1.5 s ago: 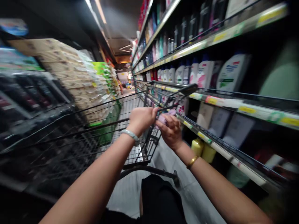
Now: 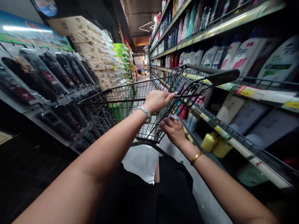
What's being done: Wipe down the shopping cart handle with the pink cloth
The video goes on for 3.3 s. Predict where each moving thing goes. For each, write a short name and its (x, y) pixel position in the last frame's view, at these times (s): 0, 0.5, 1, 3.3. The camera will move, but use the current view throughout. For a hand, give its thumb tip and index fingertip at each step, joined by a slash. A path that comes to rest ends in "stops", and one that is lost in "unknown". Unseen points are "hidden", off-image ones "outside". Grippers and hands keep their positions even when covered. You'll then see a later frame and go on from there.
pink cloth: (169, 121) (162, 123) (152, 126) hidden
black wire shopping cart: (138, 112) (134, 108) (133, 102) (146, 95)
left hand: (176, 94)/(167, 102) (168, 95)/(163, 102) (156, 95)/(153, 103) (150, 104)/(142, 98)
right hand: (165, 126)/(160, 124) (159, 127)/(154, 123) (145, 134)/(143, 131) unknown

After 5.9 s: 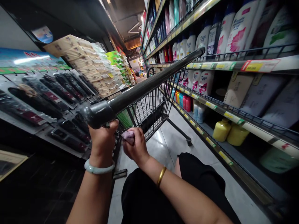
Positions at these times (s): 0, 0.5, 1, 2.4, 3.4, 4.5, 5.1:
pink cloth: (128, 137) (126, 140) (123, 143) (118, 124) (106, 79) (65, 108) (80, 96)
black wire shopping cart: (138, 112) (139, 112) (135, 106) (112, 119) (85, 134) (95, 138) (101, 133)
left hand: (119, 118)/(107, 119) (118, 119)/(104, 119) (113, 120)/(100, 114) (111, 124)/(98, 115) (57, 97)/(87, 89) (33, 119)/(56, 129) (52, 104)/(72, 108)

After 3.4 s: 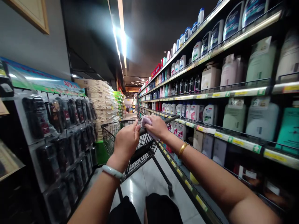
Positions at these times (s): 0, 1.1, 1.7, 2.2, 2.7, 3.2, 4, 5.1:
pink cloth: (146, 121) (125, 129) (129, 125) (142, 122) (126, 124) (142, 122) (149, 122) (147, 124)
black wire shopping cart: (135, 142) (135, 146) (132, 146) (134, 148) (131, 148) (132, 143) (131, 147) (131, 146)
left hand: (140, 125)/(140, 124) (119, 131)/(117, 138) (122, 126)/(120, 129) (120, 128)/(115, 134) (114, 127)/(108, 134) (119, 126)/(116, 132) (128, 124)/(122, 130) (134, 123)/(128, 129)
right hand: (143, 126)/(141, 121) (122, 126)/(121, 124) (127, 123)/(126, 123) (138, 121)/(138, 121) (124, 124)/(126, 122) (139, 122)/(139, 121) (146, 121)/(147, 121) (143, 123)/(144, 122)

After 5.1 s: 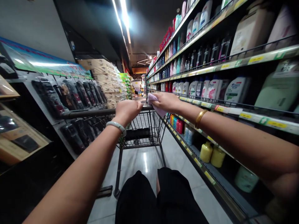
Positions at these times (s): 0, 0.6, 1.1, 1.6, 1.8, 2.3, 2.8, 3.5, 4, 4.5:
pink cloth: (155, 102) (159, 100) (163, 96) (170, 97) (171, 98) (173, 96) (161, 98) (146, 98) (140, 102) (136, 106)
black wire shopping cart: (139, 126) (140, 127) (141, 125) (143, 129) (143, 130) (146, 125) (145, 126) (144, 125) (142, 128) (141, 127)
left hand: (140, 101)/(134, 109) (139, 102)/(134, 110) (137, 103)/(132, 111) (142, 103)/(138, 110) (142, 103)/(137, 110) (133, 103)/(130, 111) (148, 100)/(149, 104) (134, 103)/(135, 113) (120, 104)/(124, 113) (123, 104)/(120, 109)
right hand: (150, 100)/(151, 100) (154, 104)/(154, 102) (156, 98)/(155, 95) (163, 98)/(165, 96) (165, 101)/(166, 96) (166, 95)/(165, 88) (153, 95)/(154, 90) (141, 98)/(142, 94) (134, 101)/(136, 97) (130, 105)/(133, 101)

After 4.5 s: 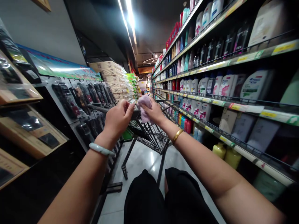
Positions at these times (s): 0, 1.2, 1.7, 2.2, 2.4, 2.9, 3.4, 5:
pink cloth: (144, 106) (128, 110) (132, 115) (128, 115) (127, 122) (135, 132) (131, 135) (137, 137)
black wire shopping cart: (150, 128) (146, 130) (147, 129) (148, 127) (149, 127) (147, 123) stops
left hand: (133, 104)/(130, 110) (116, 111)/(117, 113) (128, 109)/(118, 118) (120, 109)/(113, 118) (118, 109)/(110, 118) (116, 108)/(110, 116) (118, 110)/(109, 121) (139, 118)/(130, 124)
right hand: (139, 105)/(141, 102) (121, 107)/(125, 104) (126, 112)/(128, 108) (121, 112)/(120, 108) (124, 124)/(122, 116) (131, 135)/(131, 127) (128, 134)/(123, 132) (137, 137)/(135, 134)

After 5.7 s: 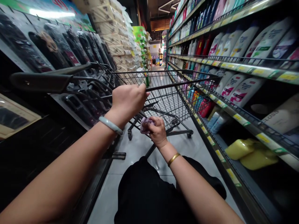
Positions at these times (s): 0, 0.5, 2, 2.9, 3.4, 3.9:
pink cloth: (146, 125) (140, 119) (142, 94) (131, 95) (163, 97) (169, 97)
black wire shopping cart: (154, 103) (157, 100) (144, 108) (145, 113) (149, 112) (152, 113)
left hand: (149, 92)/(142, 94) (149, 90)/(141, 92) (138, 98)/(129, 97) (116, 87)/(115, 97) (144, 85)/(136, 97) (142, 86)/(137, 97)
right hand: (147, 125)/(142, 124) (139, 121)/(137, 120) (128, 88)/(134, 95) (123, 89)/(130, 93) (152, 95)/(156, 98) (156, 96)/(152, 97)

